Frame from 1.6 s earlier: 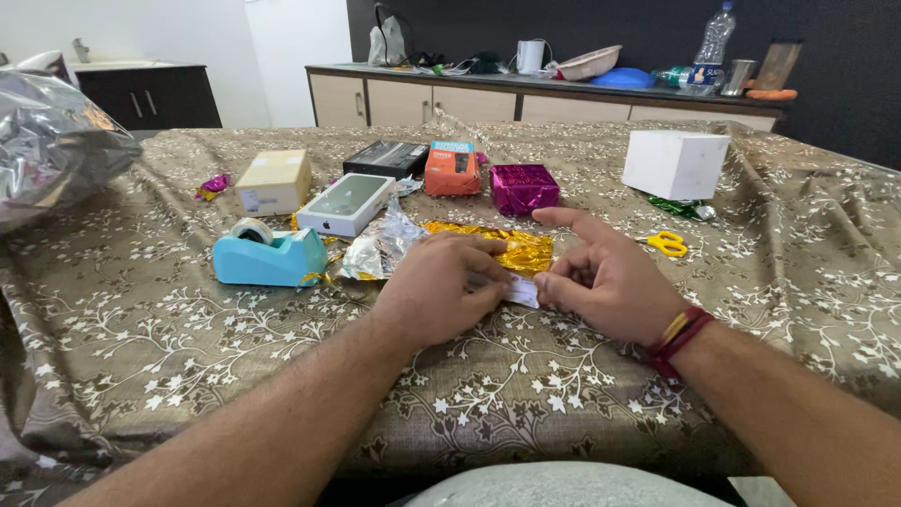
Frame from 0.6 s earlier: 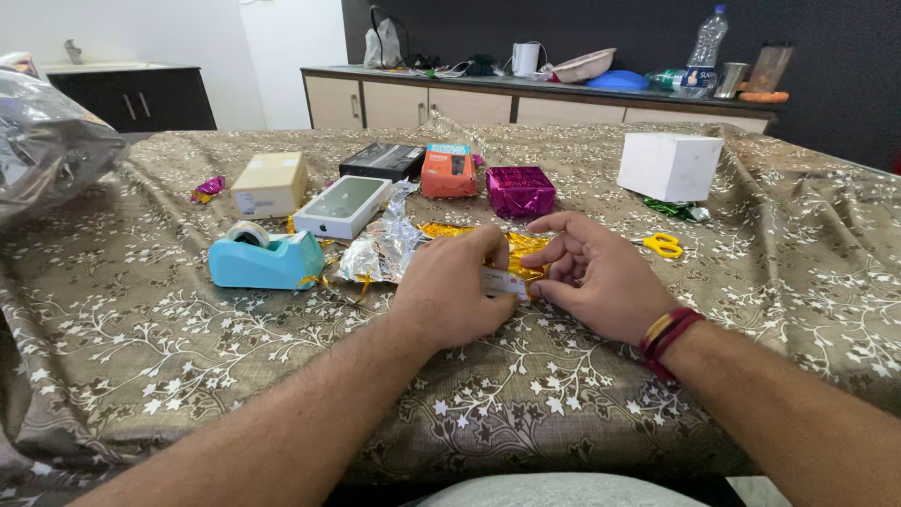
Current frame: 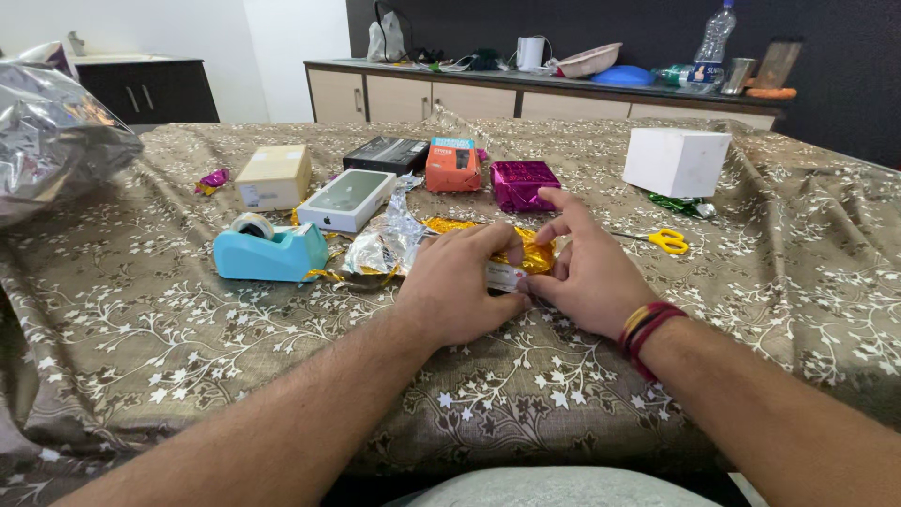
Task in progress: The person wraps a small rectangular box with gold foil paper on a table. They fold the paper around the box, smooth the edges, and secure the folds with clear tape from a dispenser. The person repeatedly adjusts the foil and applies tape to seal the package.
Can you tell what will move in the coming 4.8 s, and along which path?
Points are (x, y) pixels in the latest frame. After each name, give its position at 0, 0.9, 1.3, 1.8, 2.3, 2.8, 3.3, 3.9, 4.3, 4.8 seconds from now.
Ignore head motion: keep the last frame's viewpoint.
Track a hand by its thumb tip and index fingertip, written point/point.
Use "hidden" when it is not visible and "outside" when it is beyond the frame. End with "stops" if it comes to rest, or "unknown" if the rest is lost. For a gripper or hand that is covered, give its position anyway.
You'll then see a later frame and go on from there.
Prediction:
gold foil wrapping paper: (453, 227) (443, 229) (465, 236) (476, 235) (458, 235) stops
white Fire-Boltt box: (500, 275) (493, 271) (480, 267) (497, 263) stops
blue tape dispenser: (269, 253) (269, 253) (269, 253) (269, 253) (269, 253) (288, 253) (285, 259) (289, 259) stops
piece of clear tape: hidden hidden hidden hidden hidden hidden hidden (313, 235) (317, 243) (435, 167)
left hand: (520, 301)/(508, 257) (500, 266)/(491, 234) (435, 243)/(419, 216) (448, 253)/(444, 230) (323, 183)/(325, 176) (270, 218)/(258, 218) (263, 221)/(252, 220) (284, 228)/(252, 218) (298, 231)/(250, 213) (288, 214)/(243, 206)
right hand: (529, 286)/(544, 196) (546, 252)/(585, 177) (544, 286)/(547, 206) (569, 262)/(591, 194) (579, 234)/(600, 183) (344, 219)/(344, 218) (285, 225)/(289, 231) (323, 225)/(331, 222) (321, 246)/(332, 245) (445, 181)/(445, 168)

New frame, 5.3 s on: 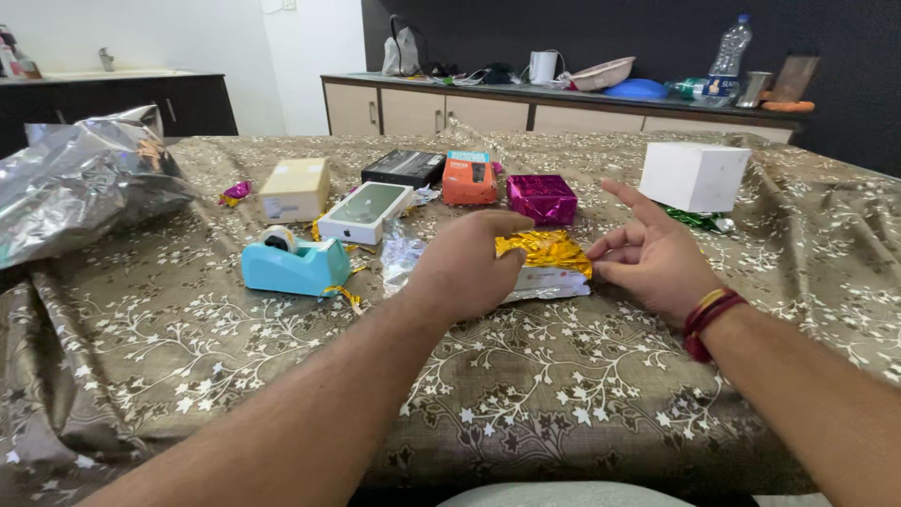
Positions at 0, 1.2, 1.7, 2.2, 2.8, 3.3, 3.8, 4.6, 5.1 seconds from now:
gold foil wrapping paper: (521, 246) (559, 248) (558, 247) (554, 247) (555, 246) (553, 248) (553, 247) (553, 248) (495, 245)
white Fire-Boltt box: (535, 279) hidden hidden hidden hidden hidden hidden hidden (500, 275)
left hand: (522, 252)/(529, 218) (577, 276)/(524, 255) (568, 278)/(523, 254) (565, 277)/(523, 254) (568, 269)/(525, 247) (561, 275)/(525, 254) (559, 275)/(525, 254) (558, 275)/(525, 254) (392, 191)/(388, 190)
right hand: (601, 271)/(604, 184) (585, 277)/(605, 179) (597, 268)/(592, 266) (584, 275)/(593, 276) (581, 272)/(590, 274) (582, 278)/(584, 263) (590, 263)/(589, 255) (603, 261)/(585, 248) (600, 244)/(596, 233)

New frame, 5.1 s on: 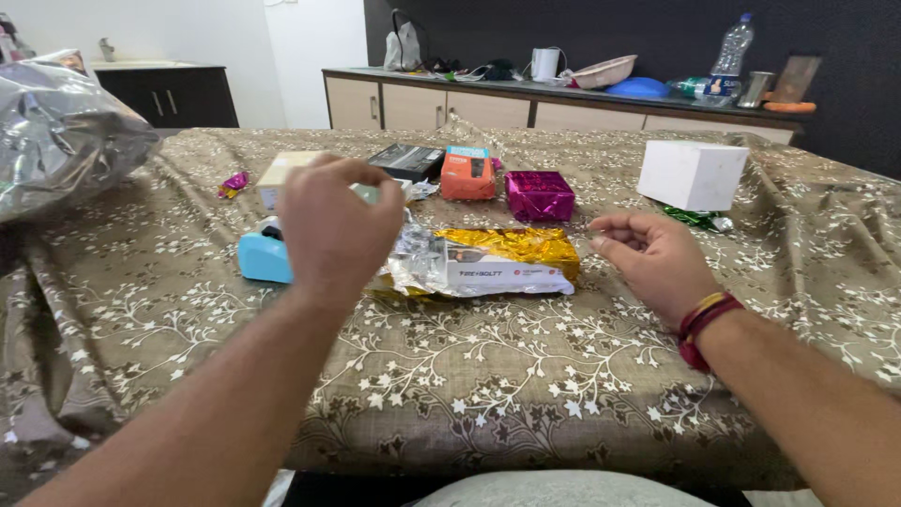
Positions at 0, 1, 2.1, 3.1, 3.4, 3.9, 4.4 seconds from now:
gold foil wrapping paper: (486, 242) (486, 242) (486, 242) (486, 242) (486, 242) (511, 249) (514, 250)
blue tape dispenser: (263, 258) (295, 263) (300, 266) (308, 266) (306, 263) (286, 265) (286, 265)
piece of clear tape: hidden hidden (317, 229) (344, 242) (514, 199) (576, 266) (564, 225)
left hand: (385, 187)/(381, 185) (272, 215)/(271, 226) (278, 222)/(266, 227) (314, 239)/(260, 222) (294, 228)/(246, 197) (486, 261)/(500, 238) (502, 273)/(506, 242)
right hand: (595, 244)/(592, 232) (305, 224)/(313, 237) (319, 218)/(329, 217) (346, 234)/(354, 231) (533, 207)/(521, 190) (594, 277)/(586, 275) (588, 293)/(562, 291)

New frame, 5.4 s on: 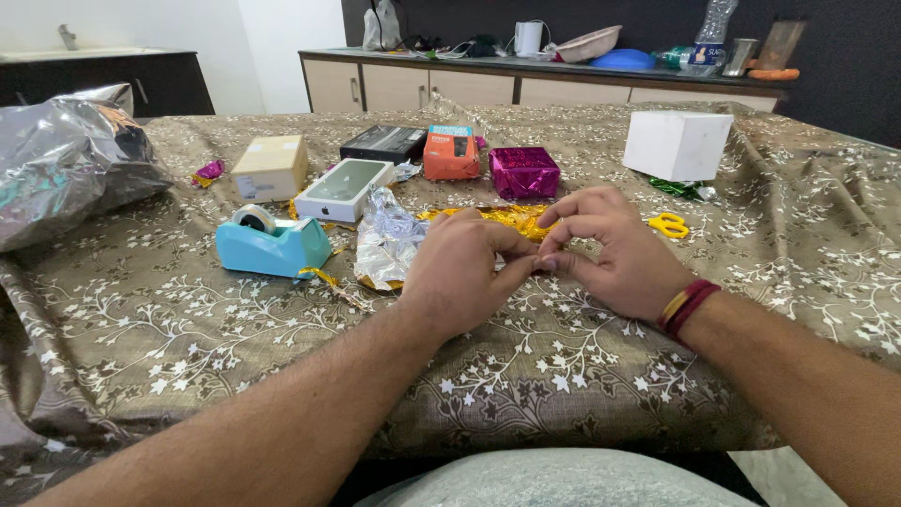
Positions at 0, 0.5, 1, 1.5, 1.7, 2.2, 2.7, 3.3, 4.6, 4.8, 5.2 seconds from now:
gold foil wrapping paper: (500, 220) (502, 219) (530, 220) (503, 212) (506, 213) (530, 217) stops
piece of clear tape: hidden hidden hidden hidden (568, 185) (546, 181) (543, 183) (540, 184) (553, 213) (558, 209) (553, 234)
left hand: (532, 268)/(525, 261) (530, 263)/(523, 258) (509, 277)/(509, 203) (509, 272)/(516, 220) (511, 268)/(520, 235) (517, 265)/(510, 249) (520, 251)/(515, 248) (519, 247)/(512, 243) (513, 244)/(505, 234) stops
right hand: (546, 266)/(549, 260) (549, 256)/(555, 251) (582, 250)/(585, 174) (564, 260)/(586, 162) (564, 259)/(567, 181) (554, 273)/(556, 178) (551, 265)/(555, 177) (557, 254)/(552, 178) (565, 264)/(565, 259) (560, 260)/(563, 256) (552, 248)/(567, 247)

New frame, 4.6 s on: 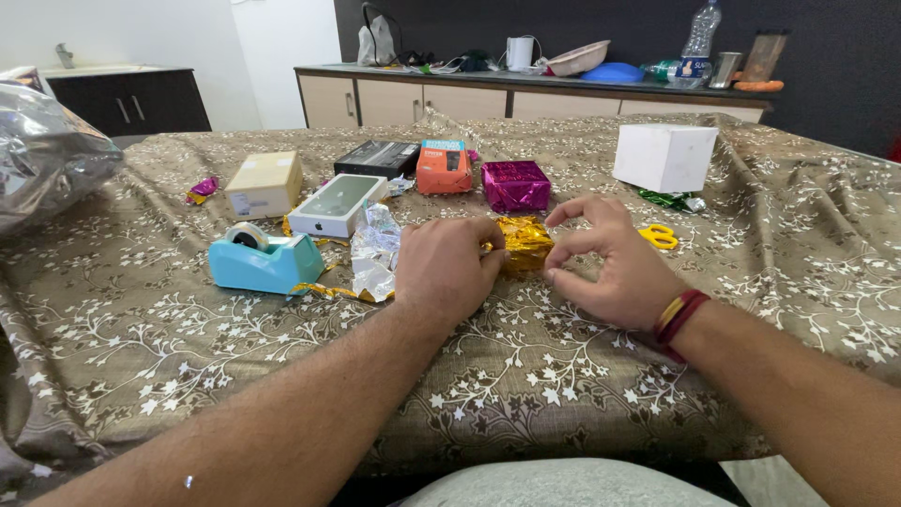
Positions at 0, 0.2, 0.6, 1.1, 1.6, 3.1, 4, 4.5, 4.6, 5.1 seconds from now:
gold foil wrapping paper: (518, 239) (517, 240) (517, 237) (516, 237) (518, 241) (517, 241) (454, 249) (443, 252) (436, 254) (374, 274)
piece of clear tape: (542, 228) (548, 224) (543, 248) (533, 254) hidden hidden hidden hidden hidden hidden
left hand: (503, 258)/(496, 249) (502, 258)/(495, 249) (503, 257)/(495, 248) (503, 256)/(497, 247) (503, 256)/(498, 250) (499, 270)/(499, 233) (408, 289)/(397, 264) (379, 245)/(376, 242) (361, 235)/(362, 227) (239, 213)/(242, 212)
right hand: (555, 279)/(555, 274) (551, 274)/(553, 270) (543, 262)/(558, 260) (536, 260)/(567, 254) (563, 251)/(576, 243) (536, 216)/(543, 229) (515, 268)/(508, 241) (510, 263)/(499, 239) (512, 261)/(500, 239) (464, 219)/(464, 214)

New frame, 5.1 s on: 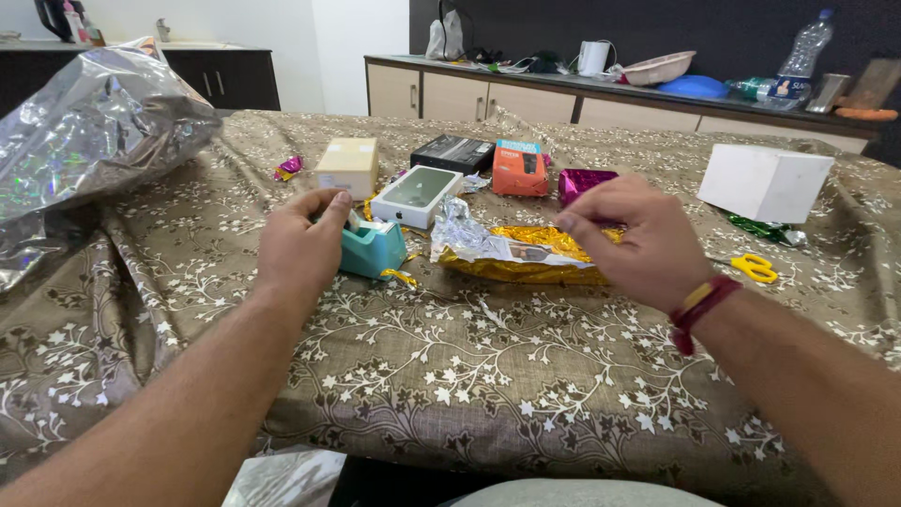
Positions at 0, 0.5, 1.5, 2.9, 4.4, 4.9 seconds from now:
gold foil wrapping paper: (518, 255) (518, 255) (518, 255) (566, 257) stops
white Fire-Boltt box: (529, 252) hidden hidden (551, 263) hidden hidden
piece of clear tape: hidden hidden (398, 233) (624, 216) (606, 268) hidden
left hand: (343, 195)/(342, 193) (338, 199)/(343, 206) (380, 223)/(338, 205) (576, 300)/(570, 233) (560, 264)/(556, 254) (558, 250)/(557, 227)
right hand: (566, 224)/(564, 219) (382, 210)/(375, 219) (404, 230)/(413, 227) (623, 280)/(628, 217) (612, 274)/(657, 276) (636, 272)/(644, 237)

